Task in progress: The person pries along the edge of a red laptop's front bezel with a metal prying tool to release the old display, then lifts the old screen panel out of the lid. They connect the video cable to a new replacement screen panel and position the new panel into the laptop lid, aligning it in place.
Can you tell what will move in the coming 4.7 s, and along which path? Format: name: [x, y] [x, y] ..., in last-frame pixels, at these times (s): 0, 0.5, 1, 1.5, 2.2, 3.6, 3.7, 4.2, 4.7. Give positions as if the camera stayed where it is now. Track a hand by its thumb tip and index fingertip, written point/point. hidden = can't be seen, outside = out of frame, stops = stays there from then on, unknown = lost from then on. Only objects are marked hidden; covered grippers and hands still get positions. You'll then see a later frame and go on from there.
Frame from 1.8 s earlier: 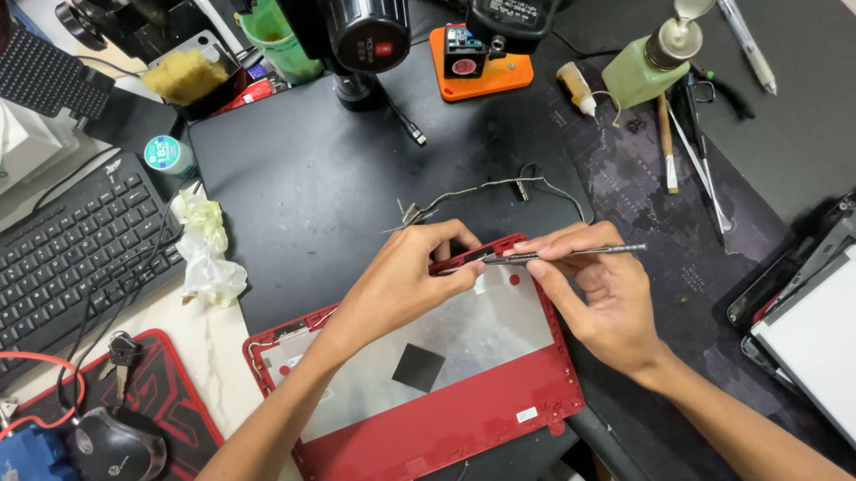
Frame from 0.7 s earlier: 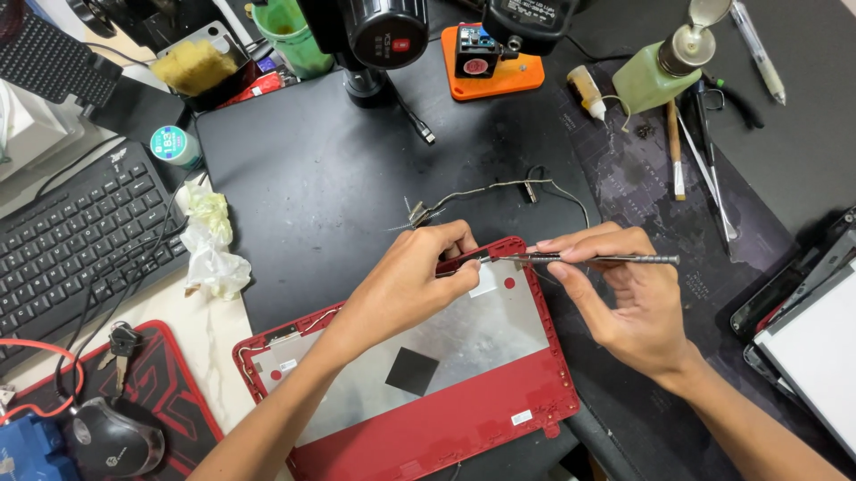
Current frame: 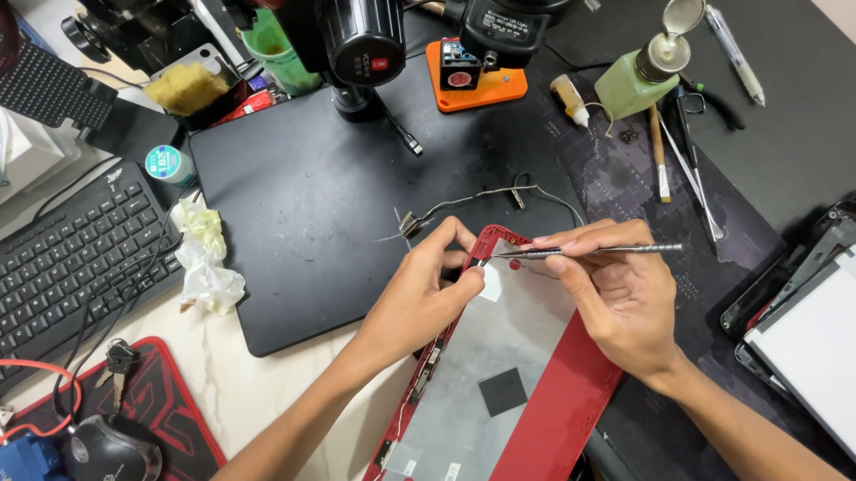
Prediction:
red laptop lid: [492, 381] [496, 384] [501, 394] [503, 399] stops
metal prying tool: [586, 250] [589, 258] [598, 259] [630, 268] [613, 277] [595, 285] [606, 290] [593, 296] [600, 290]
left hand: [479, 275]/[471, 261] [481, 273]/[472, 266] [491, 284]/[500, 285] [499, 277]/[495, 293] [492, 272]/[496, 287] [485, 266]/[492, 282] [482, 263]/[489, 277] [472, 263]/[462, 281] [473, 265]/[487, 260]
right hand: [557, 264]/[573, 243] [558, 271]/[578, 252] [562, 273]/[581, 253] [586, 280]/[612, 259] [575, 284]/[597, 267] [555, 290]/[577, 273] [563, 292]/[590, 274] [555, 297]/[579, 281] [561, 289]/[582, 275]

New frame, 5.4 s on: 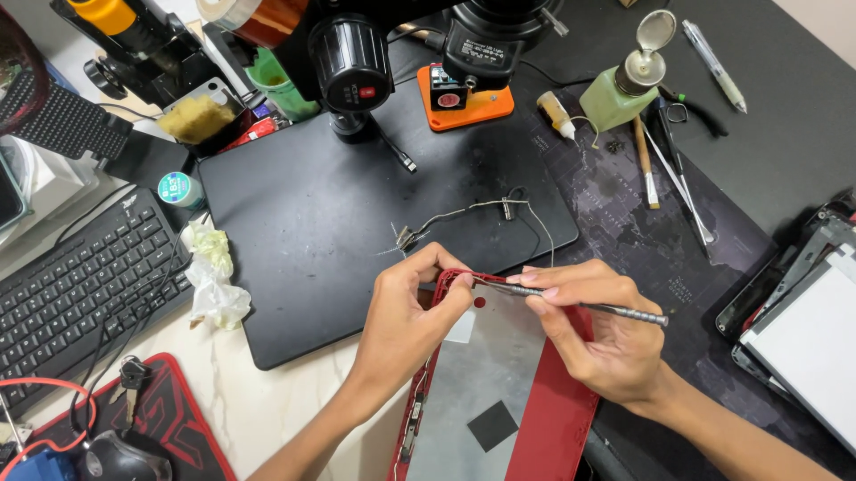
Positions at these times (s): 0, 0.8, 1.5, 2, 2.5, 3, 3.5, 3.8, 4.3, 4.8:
metal prying tool: [571, 301] [565, 309] [568, 286] [569, 287] [569, 273] [521, 351] [517, 374] [579, 321] [570, 281] [558, 287]
left hand: [468, 279]/[464, 288] [471, 289]/[452, 287] [467, 293]/[461, 281] [471, 294]/[472, 296] [475, 298]/[472, 303] [447, 274]/[446, 284] [455, 282]/[438, 288] [459, 289]/[444, 287] [452, 277]/[448, 280] [437, 284]/[462, 279]
right hand: [538, 302]/[555, 289] [529, 315]/[544, 297] [539, 296]/[554, 275] [536, 297]/[553, 276] [535, 286]/[556, 265] [503, 340]/[506, 331] [495, 360]/[501, 352] [540, 322]/[573, 298] [552, 296]/[569, 269] [542, 302]/[555, 283]

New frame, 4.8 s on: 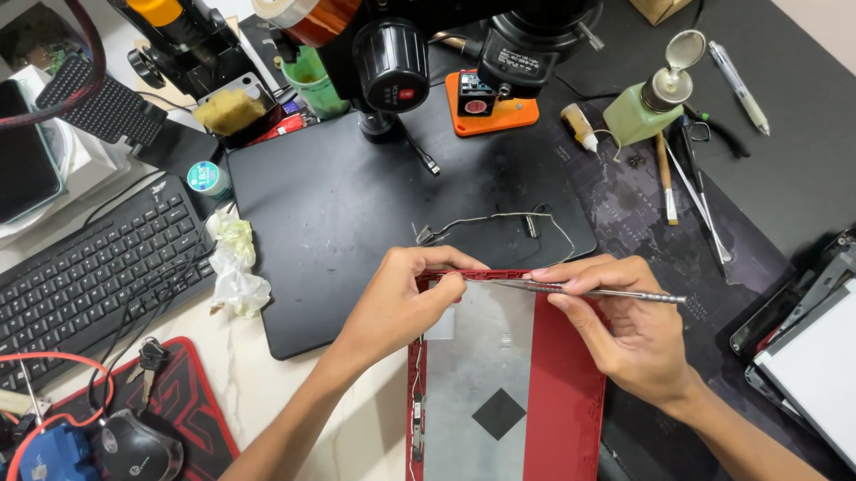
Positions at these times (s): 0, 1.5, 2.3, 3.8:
red laptop lid: [504, 405] [504, 407] [500, 400] [432, 364]
metal prying tool: [578, 289] [584, 302] [563, 297] [299, 198]
left hand: [458, 280]/[482, 277] [471, 291]/[471, 288] [472, 276]/[459, 283] [355, 264]/[330, 244]
right hand: [560, 304]/[575, 284] [555, 314]/[569, 297] [542, 310]/[549, 296] [307, 198]/[242, 214]

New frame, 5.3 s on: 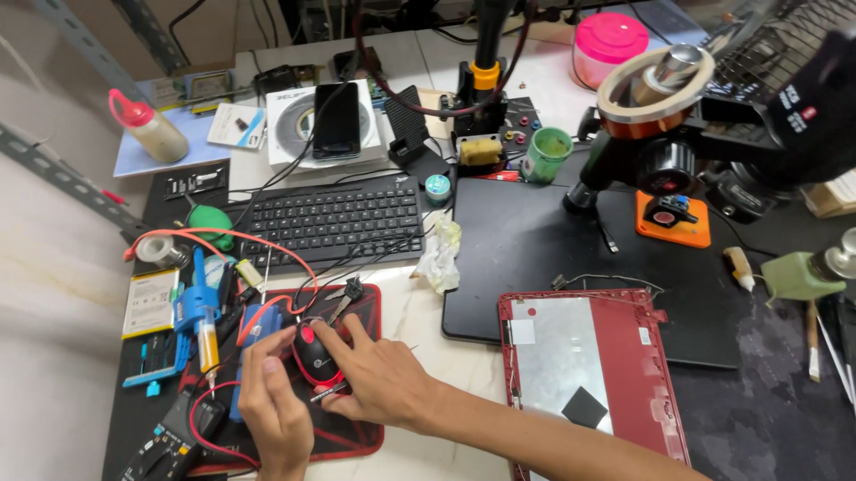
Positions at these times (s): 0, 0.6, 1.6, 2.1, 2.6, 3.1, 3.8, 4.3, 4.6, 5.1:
red laptop lid: [591, 398] [591, 398] [600, 417] stops
metal prying tool: [334, 389] [344, 392] [632, 297] [637, 307] [644, 324] [640, 328] [642, 319] stops
black computer mouse: [318, 354] [333, 350] [348, 355] stops
left hand: [269, 356]/[289, 333] [258, 364]/[286, 336] [557, 289]/[553, 283] [561, 299]/[559, 289] [561, 298]/[556, 298] [562, 302]/[554, 301] [571, 305]/[556, 299] [574, 304]/[556, 297] [575, 304]/[564, 297] [576, 306]/[572, 302]
right hand: [325, 404]/[321, 317] [325, 394]/[337, 316] [619, 303]/[608, 276] [631, 314]/[646, 302] [634, 328]/[646, 317] [631, 332]/[643, 320] [632, 325]/[644, 310] [638, 327]/[651, 311] [637, 327]/[651, 312] [631, 327]/[641, 315]

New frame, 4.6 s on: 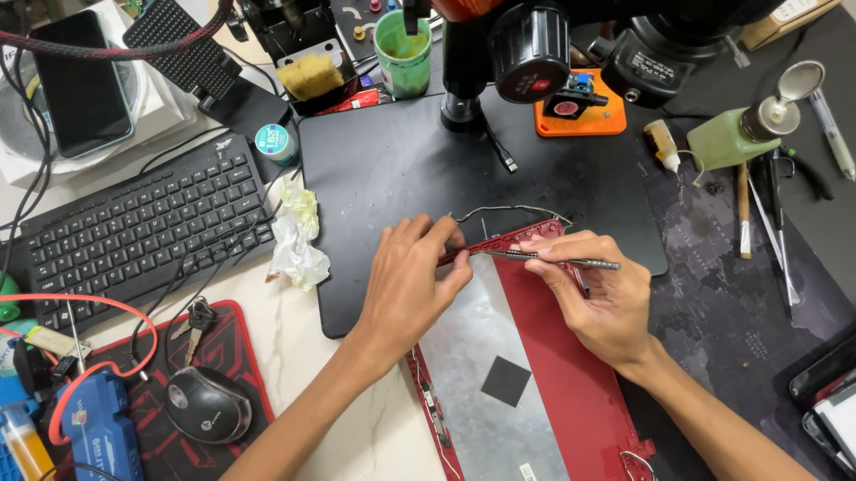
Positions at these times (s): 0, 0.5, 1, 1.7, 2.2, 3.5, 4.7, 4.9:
red laptop lid: [515, 373] [514, 376] [509, 385] [502, 386] [502, 386] [502, 390] [497, 398] [495, 400]
metal prying tool: [547, 258] [543, 261] [537, 268] [538, 268] [545, 268] [547, 266] [548, 270] [573, 266]
left hand: [465, 257]/[453, 250] [467, 259]/[464, 252] [454, 270]/[453, 271] [452, 270]/[461, 264] [455, 271]/[461, 264] [461, 270]/[453, 272] [460, 279]/[464, 267] [458, 283]/[459, 278]
right hand: [536, 268]/[546, 249] [529, 270]/[537, 256] [526, 276]/[536, 261] [532, 281]/[541, 265] [539, 275]/[546, 261] [537, 279]/[550, 261] [539, 279]/[551, 265] [567, 275]/[582, 258]

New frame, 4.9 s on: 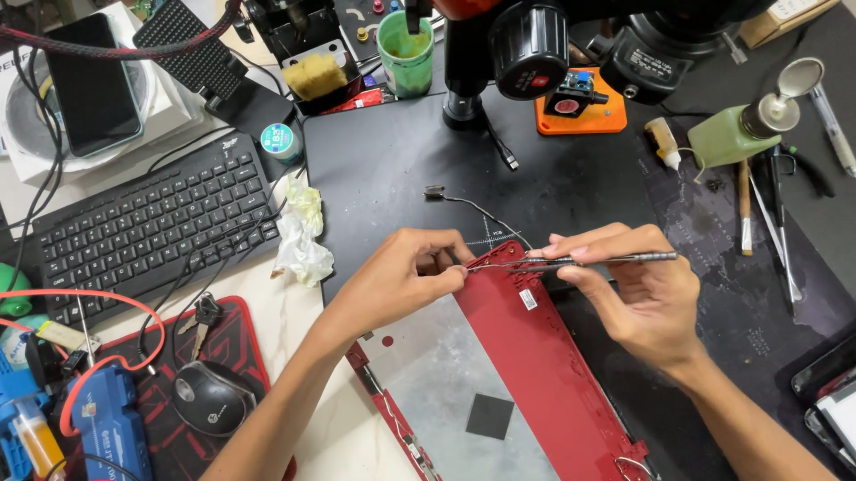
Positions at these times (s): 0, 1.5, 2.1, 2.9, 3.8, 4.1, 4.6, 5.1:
red laptop lid: [498, 395] [496, 410] [495, 408] [497, 413] stops
left hand: [460, 279]/[461, 275] [454, 290]/[455, 294] [454, 292]/[457, 294] [457, 296]/[450, 299] [457, 294]/[466, 286] [461, 293]/[462, 286] [464, 292]/[460, 285] [465, 293]/[450, 287]
right hand: [569, 271]/[584, 253] [566, 251]/[580, 234] [564, 276]/[580, 261] [561, 266]/[575, 248] [561, 265]/[575, 247] [557, 272]/[569, 255] [552, 280]/[563, 263] [553, 279]/[564, 262]

